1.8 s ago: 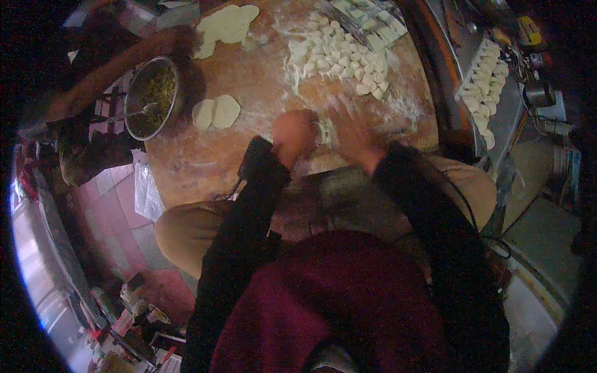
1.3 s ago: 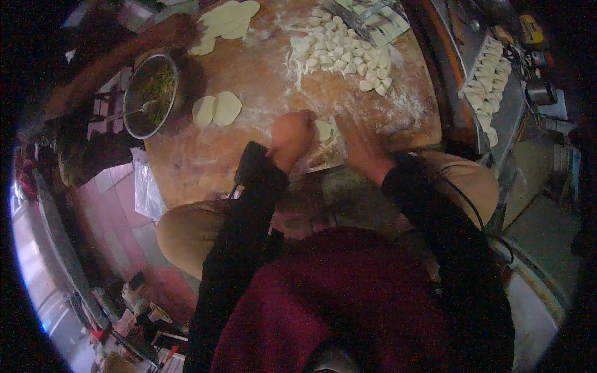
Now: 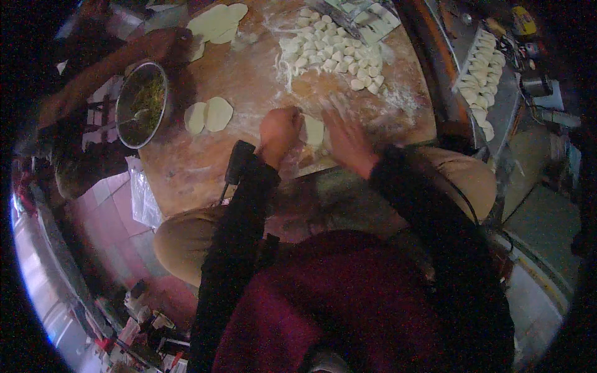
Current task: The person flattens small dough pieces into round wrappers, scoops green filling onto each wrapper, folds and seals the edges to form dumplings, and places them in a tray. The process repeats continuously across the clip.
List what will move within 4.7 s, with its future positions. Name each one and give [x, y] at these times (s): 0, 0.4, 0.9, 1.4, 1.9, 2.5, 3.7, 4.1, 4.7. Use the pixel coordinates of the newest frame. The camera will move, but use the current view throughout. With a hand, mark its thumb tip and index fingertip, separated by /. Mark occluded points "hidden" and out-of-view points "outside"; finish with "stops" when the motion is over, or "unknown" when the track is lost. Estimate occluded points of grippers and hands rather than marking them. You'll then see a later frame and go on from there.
wooden rolling pin: [347, 136] [338, 117] [339, 123] [339, 133] [339, 142] [332, 118] [334, 131] [343, 132] [351, 135]
round dough wrapper: [312, 131] [311, 122] [305, 126] [303, 130] [299, 130] [303, 125] [296, 131] [279, 132] [231, 117]
left hand: [302, 123]/[300, 118] [303, 120]/[300, 116] [301, 117]/[296, 111] [298, 116]/[295, 112] [292, 115]/[290, 108] [297, 125]/[295, 117] [290, 119]/[290, 110] [266, 121]/[268, 113] [288, 83]/[287, 71]
right hand: [330, 125]/[323, 103] [322, 103]/[309, 81] [321, 111]/[313, 90] [321, 121]/[315, 101] [327, 131]/[318, 107] [316, 110]/[307, 85] [310, 126]/[309, 99] [326, 133]/[316, 110] [336, 145]/[329, 124]

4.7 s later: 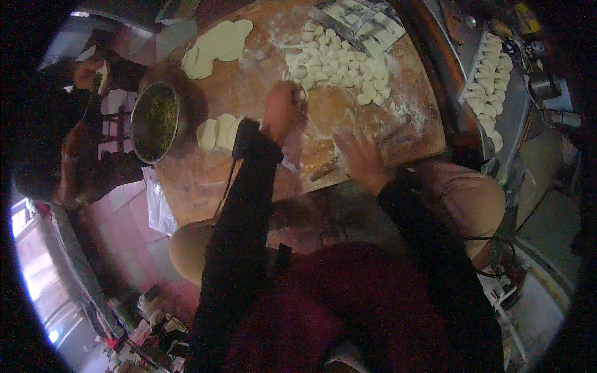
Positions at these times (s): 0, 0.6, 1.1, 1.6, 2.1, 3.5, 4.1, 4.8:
wooden rolling pin: [360, 149] [360, 146] [360, 148] [361, 146] [362, 146] [359, 134] [362, 150] [356, 130]
round dough wrapper: [300, 93] [305, 136] [302, 129] [298, 122] [299, 130] [329, 143] [330, 145] [327, 141]
left hand: [297, 98]/[295, 86] [294, 146]/[291, 135] [328, 124]/[322, 95] [289, 121]/[292, 114] [289, 128]/[286, 122] [319, 140]/[318, 134] [319, 143]/[315, 139] [318, 132]/[313, 130]
right hand: [346, 159]/[338, 138] [342, 152]/[335, 133] [344, 155]/[337, 135] [352, 162]/[339, 147] [361, 158]/[344, 145] [339, 130]/[329, 108] [344, 143]/[332, 119] [330, 116]/[321, 91]

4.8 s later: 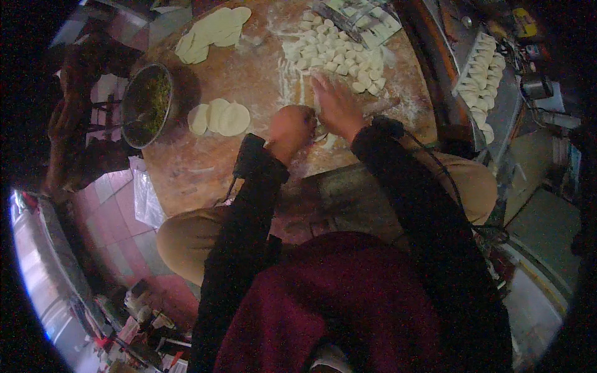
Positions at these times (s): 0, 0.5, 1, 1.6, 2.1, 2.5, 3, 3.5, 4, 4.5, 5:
wooden rolling pin: [350, 118] [344, 116] [346, 126] [349, 139] [346, 138] [347, 140] [343, 142] [342, 141] [338, 135] [341, 128] [339, 122]
round dough wrapper: [320, 129] [317, 121] [315, 126] [310, 132] [309, 137] [304, 128] [302, 134] [304, 137] [301, 139] [304, 130] [304, 127]
left hand: [311, 119]/[306, 117] [307, 116]/[304, 114] [305, 121]/[304, 117] [299, 120]/[298, 118] [299, 124]/[296, 119] [297, 119]/[294, 116] [291, 127]/[289, 120] [294, 132]/[294, 125] stops
right hand: [324, 104]/[316, 79] [317, 104]/[313, 81] [326, 114]/[318, 91] [333, 139]/[327, 116] [325, 138]/[323, 115] [332, 142]/[323, 119] [326, 139]/[319, 114] [323, 144]/[319, 117] [319, 136]/[314, 114] [318, 129]/[313, 106] [313, 122]/[308, 99]

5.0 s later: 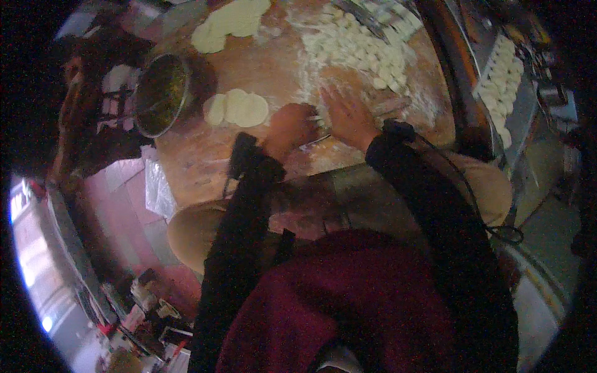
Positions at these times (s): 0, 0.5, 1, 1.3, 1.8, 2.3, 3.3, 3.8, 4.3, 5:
wooden rolling pin: [359, 117] [348, 89] [348, 89] [348, 89] [348, 89] [348, 89] [348, 89] [348, 89] [348, 89] hidden
round dough wrapper: [253, 110] [250, 113] [248, 117] [265, 124] [294, 135] stops
round dough wrapper: [322, 121] [293, 87] [293, 87] [293, 87] [293, 87] hidden hidden hidden hidden hidden
metal bowl of green filling: [161, 95] [161, 95] [161, 95] [160, 95] [167, 108] [165, 109] [165, 112] [176, 118] stops
metal spoon: [146, 113] [146, 113] [146, 113] [146, 113] [146, 113] [146, 113] [146, 113] [146, 113] [146, 113] [160, 116]
pile of flat dough wrappers: [229, 22] [229, 22] [229, 22] [229, 22] [215, 29] [221, 72] [158, 204] stops
round dough wrapper: hidden hidden hidden hidden hidden [209, 77] [219, 76] [234, 90] [203, 175] [170, 187]
left hand: [310, 124]/[310, 117] [274, 96]/[270, 86] [187, 140]/[172, 123] [180, 134]/[172, 123] [160, 155]/[164, 149] [162, 149]/[162, 143] [184, 141]/[191, 134] [202, 150]/[204, 143] [211, 155]/[217, 132] [170, 186]/[167, 170]
right hand: [331, 117]/[328, 93] [356, 123]/[349, 105] [251, 123]/[230, 103] [254, 127]/[235, 116] [233, 24]/[237, 0] [236, 93]/[227, 71] [228, 74]/[231, 69] [243, 72]/[246, 68] [216, 164]/[201, 148] [155, 126]/[158, 115]

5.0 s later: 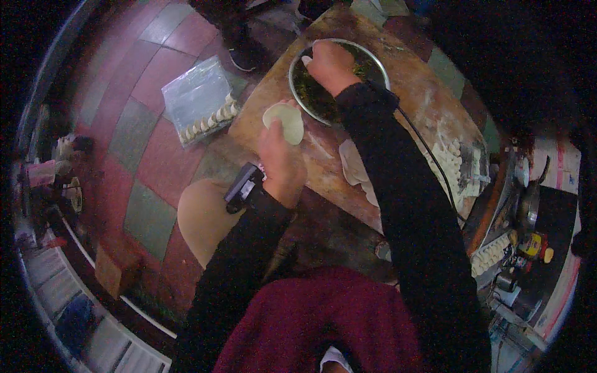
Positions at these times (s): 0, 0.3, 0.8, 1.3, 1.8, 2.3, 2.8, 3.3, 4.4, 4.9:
metal bowl of green filling: [339, 82] [339, 82] [326, 91] stops
metal spoon: [309, 54] [358, 75] [376, 67] [303, 124] [350, 128] [354, 108] [318, 124] [323, 101] [298, 133] [343, 119]
round dough wrapper: [284, 122] [299, 119] [278, 126] [275, 127] [278, 133] [270, 104] [298, 107] [256, 118] [283, 104] [291, 110]
left hand: [276, 117]/[286, 102] [291, 112]/[303, 103] [268, 120]/[280, 110] [265, 123]/[278, 114] [267, 131]/[279, 122] [263, 99]/[267, 80] [279, 99]/[297, 88] [237, 113]/[248, 99] [265, 96]/[280, 85] [279, 96]/[293, 87]
right hand: [308, 57]/[317, 54] [352, 72]/[351, 77] [369, 63]/[372, 69] [305, 127]/[303, 127] [347, 125]/[341, 123] [366, 102]/[351, 100] [335, 152]/[327, 136] [318, 98]/[312, 95] [313, 161]/[301, 146] [361, 118]/[361, 110]

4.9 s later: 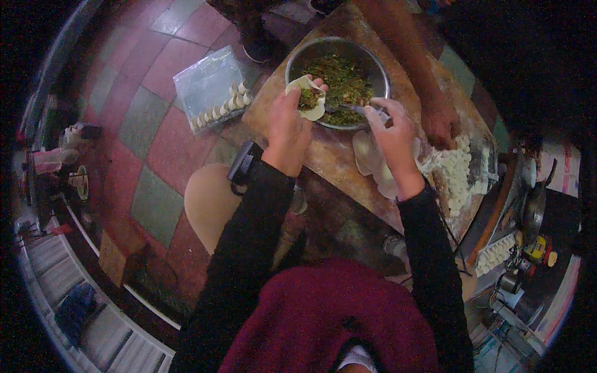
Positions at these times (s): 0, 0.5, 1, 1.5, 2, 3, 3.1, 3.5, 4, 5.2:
round dough wrapper: [306, 98] [385, 164] [430, 200] [437, 206] [447, 206] [453, 212] [453, 212] [448, 206] [459, 209] [462, 210]
left hand: [294, 84]/[308, 76] [382, 142]/[398, 143] [430, 183]/[439, 188] [439, 196]/[446, 195] [443, 193]/[450, 194] [460, 215]/[461, 208] [461, 216]/[463, 207] [446, 212]/[454, 193] [456, 213]/[459, 203] [470, 215]/[478, 198]
right hand: [375, 108]/[375, 100] [414, 162]/[418, 151] [454, 211]/[461, 203] [456, 206]/[459, 199] [449, 230]/[458, 220] [460, 215]/[464, 207] [455, 215]/[455, 205] [455, 212]/[464, 199] [459, 208]/[462, 194] [468, 214]/[464, 200]

